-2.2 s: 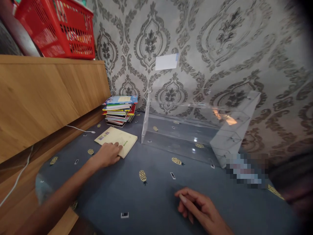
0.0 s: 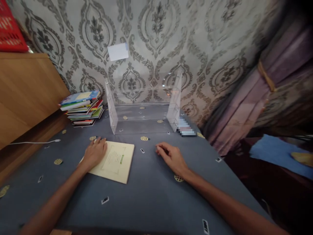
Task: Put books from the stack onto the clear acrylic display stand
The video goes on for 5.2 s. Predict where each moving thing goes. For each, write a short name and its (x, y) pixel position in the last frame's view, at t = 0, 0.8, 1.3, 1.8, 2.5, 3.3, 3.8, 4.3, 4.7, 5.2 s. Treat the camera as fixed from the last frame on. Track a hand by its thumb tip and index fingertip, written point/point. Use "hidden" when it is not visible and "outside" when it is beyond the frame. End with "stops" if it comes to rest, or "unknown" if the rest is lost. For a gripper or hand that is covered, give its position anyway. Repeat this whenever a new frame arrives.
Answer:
cream and green paperback book: (111, 160) (143, 190) (142, 189) (147, 171) (148, 172) (148, 173) (154, 183) (148, 181) (148, 184) (147, 181)
left hand: (105, 143)/(105, 139) (131, 143)/(129, 144) (129, 144)/(130, 144) (126, 140)/(126, 140) (130, 140)/(129, 140) (132, 155)/(132, 146) (152, 156)/(151, 149) (145, 171)/(151, 162) (145, 169)/(151, 164) (130, 155)/(134, 148)
right hand: (158, 147)/(155, 149) (153, 168)/(151, 169) (157, 166)/(151, 168) (147, 150)/(143, 151) (164, 161)/(161, 149) (169, 164)/(165, 154) (177, 211)/(173, 182) (137, 168)/(132, 152) (147, 157)/(142, 147) (149, 156)/(143, 147)

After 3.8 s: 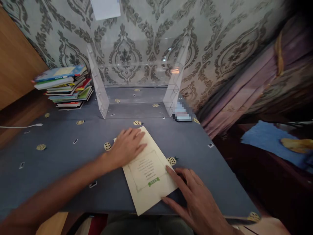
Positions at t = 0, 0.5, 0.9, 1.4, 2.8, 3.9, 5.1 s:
cream and green paperback book: (144, 166) (138, 164) (138, 165) (137, 164) (132, 169) (131, 168) (127, 163)
left hand: (144, 141)/(143, 134) (135, 156)/(142, 147) (135, 155)/(142, 150) (120, 140)/(125, 133) (123, 137)/(128, 132) (120, 147)/(126, 139) (149, 150)/(148, 142)
right hand: (164, 192)/(163, 167) (125, 155)/(122, 138) (138, 142)/(133, 132) (140, 141)/(135, 132) (155, 214)/(144, 187) (142, 141)/(137, 133) (155, 130)/(148, 127)

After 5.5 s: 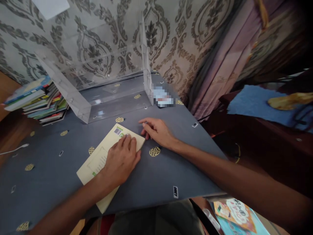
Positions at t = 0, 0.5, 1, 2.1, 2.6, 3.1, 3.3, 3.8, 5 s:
cream and green paperback book: (111, 164) (111, 163) (110, 163) (111, 157) (109, 154) (110, 150) (109, 150) (110, 150) (107, 155)
left hand: (137, 148)/(135, 139) (138, 147)/(136, 140) (140, 150)/(136, 141) (121, 135)/(120, 127) (119, 153)/(124, 143) (128, 179)/(131, 160) (126, 176)/(129, 165) (116, 158)/(124, 151) (114, 140)/(119, 134)
right hand: (143, 125)/(136, 125) (143, 122)/(137, 120) (141, 132)/(134, 130) (128, 150)/(123, 149) (126, 185)/(118, 183) (137, 159)/(128, 154) (137, 161)/(127, 155) (132, 184)/(129, 178) (130, 134)/(123, 137)

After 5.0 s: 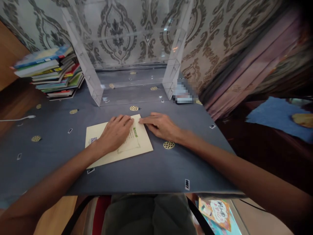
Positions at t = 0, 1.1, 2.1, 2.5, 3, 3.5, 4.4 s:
cream and green paperback book: (119, 140) (118, 140) (128, 176) (137, 200) (136, 157) (133, 134) (138, 139)
left hand: (128, 126)/(132, 122) (134, 158)/(136, 140) (125, 204)/(149, 189) outside/(157, 218) unknown
right hand: (146, 123)/(138, 125) (135, 127)/(129, 121) (166, 200)/(154, 190) (169, 202)/(161, 196) (150, 175)/(141, 157) (147, 145)/(147, 133) (129, 127)/(123, 120)

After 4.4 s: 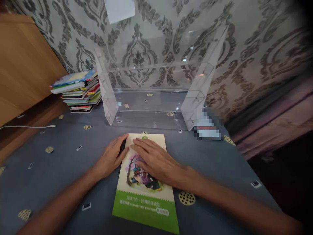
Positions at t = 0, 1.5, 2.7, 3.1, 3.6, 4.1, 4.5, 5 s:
cream and green paperback book: (146, 176) (142, 173) (146, 174) (140, 173) (126, 160) (126, 163) (132, 165) (137, 165)
left hand: (127, 148)/(130, 135) outside/(167, 195) (156, 174)/(160, 167) (169, 188)/(165, 177) (153, 163)/(149, 158) (133, 142)/(133, 142) (127, 139)/(127, 137) (127, 138)/(128, 137)
right hand: (136, 159)/(131, 149) outside/(160, 229) (165, 166)/(156, 161) (166, 142)/(158, 138) (170, 142)/(162, 138) (162, 156)/(155, 154) (162, 154)/(154, 142) (160, 149)/(155, 140)

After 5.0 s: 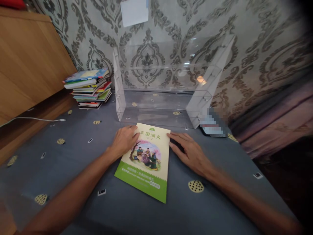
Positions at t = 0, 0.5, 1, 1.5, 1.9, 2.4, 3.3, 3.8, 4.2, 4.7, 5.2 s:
cream and green paperback book: (147, 158) (151, 156) (151, 156) (150, 156) (150, 156) (149, 154) (150, 154) (149, 154) (151, 156) (152, 155) (156, 157)
left hand: (137, 133)/(137, 132) (137, 132)/(138, 133) (138, 133)/(138, 133) (138, 133)/(138, 132) (138, 133)/(138, 132) (137, 132)/(137, 132) (137, 133)/(138, 132) (136, 130)/(139, 126) (142, 126)/(140, 127) (141, 123)/(146, 125) (140, 123)/(145, 127)
right hand: (170, 143)/(164, 135) (169, 142)/(164, 133) (168, 181)/(159, 148) (169, 185)/(160, 148) (168, 185)/(160, 148) (162, 175)/(157, 148) (160, 152)/(158, 140) (161, 152)/(158, 140) (161, 152)/(158, 139) (164, 153)/(165, 132) (170, 145)/(167, 135)

